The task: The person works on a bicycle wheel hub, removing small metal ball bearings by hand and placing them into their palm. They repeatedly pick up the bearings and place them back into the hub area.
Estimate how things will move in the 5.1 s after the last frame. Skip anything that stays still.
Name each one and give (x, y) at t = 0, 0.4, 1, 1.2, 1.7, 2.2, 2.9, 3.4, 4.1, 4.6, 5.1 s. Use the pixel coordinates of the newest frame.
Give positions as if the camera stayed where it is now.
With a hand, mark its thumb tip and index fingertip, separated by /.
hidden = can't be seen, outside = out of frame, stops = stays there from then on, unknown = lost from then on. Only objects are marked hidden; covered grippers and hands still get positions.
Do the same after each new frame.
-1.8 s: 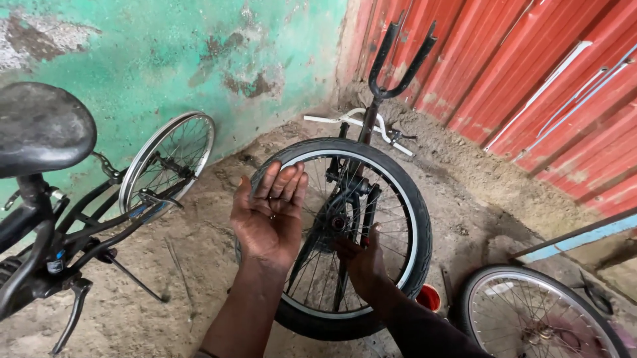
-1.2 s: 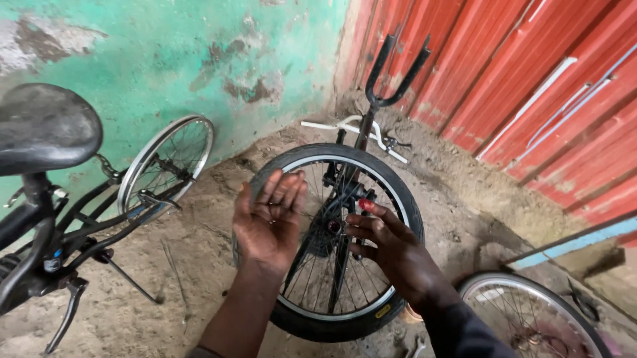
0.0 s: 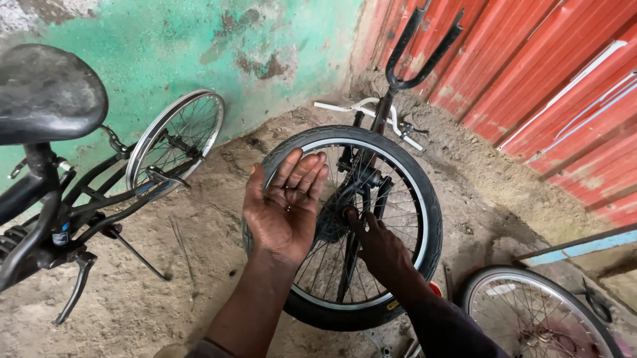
small steel ball bearings: (288, 208) (289, 208) (294, 207) (295, 207) (295, 208) (298, 212) (296, 208) (300, 209) (316, 223) (317, 225) (313, 220)
left hand: (252, 166)/(294, 150) (256, 166)/(296, 153) (261, 165)/(302, 149) (262, 164)/(303, 148) (261, 167)/(302, 151) (268, 169)/(309, 154) (265, 167)/(305, 152) (247, 171)/(308, 146) (254, 181)/(334, 159) (253, 182)/(331, 162) (248, 182)/(323, 162)
right hand: (360, 256)/(350, 213) (365, 252)/(351, 215) (367, 241)/(353, 213) (366, 237)/(357, 218) (355, 235)/(350, 212) (348, 229)/(345, 216) (354, 226)/(351, 210) (367, 208)/(362, 186) (343, 218)/(332, 192) (342, 219)/(330, 197) (333, 233)/(319, 218)

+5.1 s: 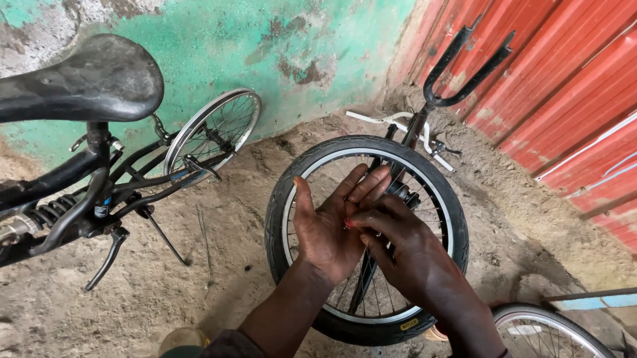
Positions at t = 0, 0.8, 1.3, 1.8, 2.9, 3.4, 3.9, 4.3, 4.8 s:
small steel ball bearings: (346, 226) (362, 217) (376, 210) hidden (389, 206) hidden hidden hidden hidden
left hand: (288, 182)/(363, 171) (295, 180)/(365, 175) (294, 180)/(359, 175) (295, 179)/(352, 175) (296, 177)/(350, 174) (274, 159)/(325, 147) (286, 159)/(333, 152) stops
right hand: (364, 242)/(352, 225) (368, 231)/(360, 221) (374, 221)/(368, 215) (378, 217)/(378, 216) (391, 213)/(383, 210) (400, 219)/(398, 212) (389, 234)/(382, 229) (389, 234)/(380, 228) (381, 240)/(375, 229)

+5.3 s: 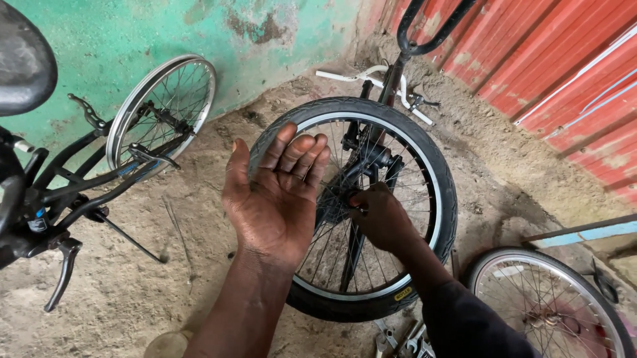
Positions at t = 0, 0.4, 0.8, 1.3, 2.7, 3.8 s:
right hand: (354, 214)/(354, 207) (364, 215)/(357, 202) (360, 217)/(355, 205) (359, 217)/(356, 201) (355, 222)/(349, 201) (375, 218)/(362, 198)

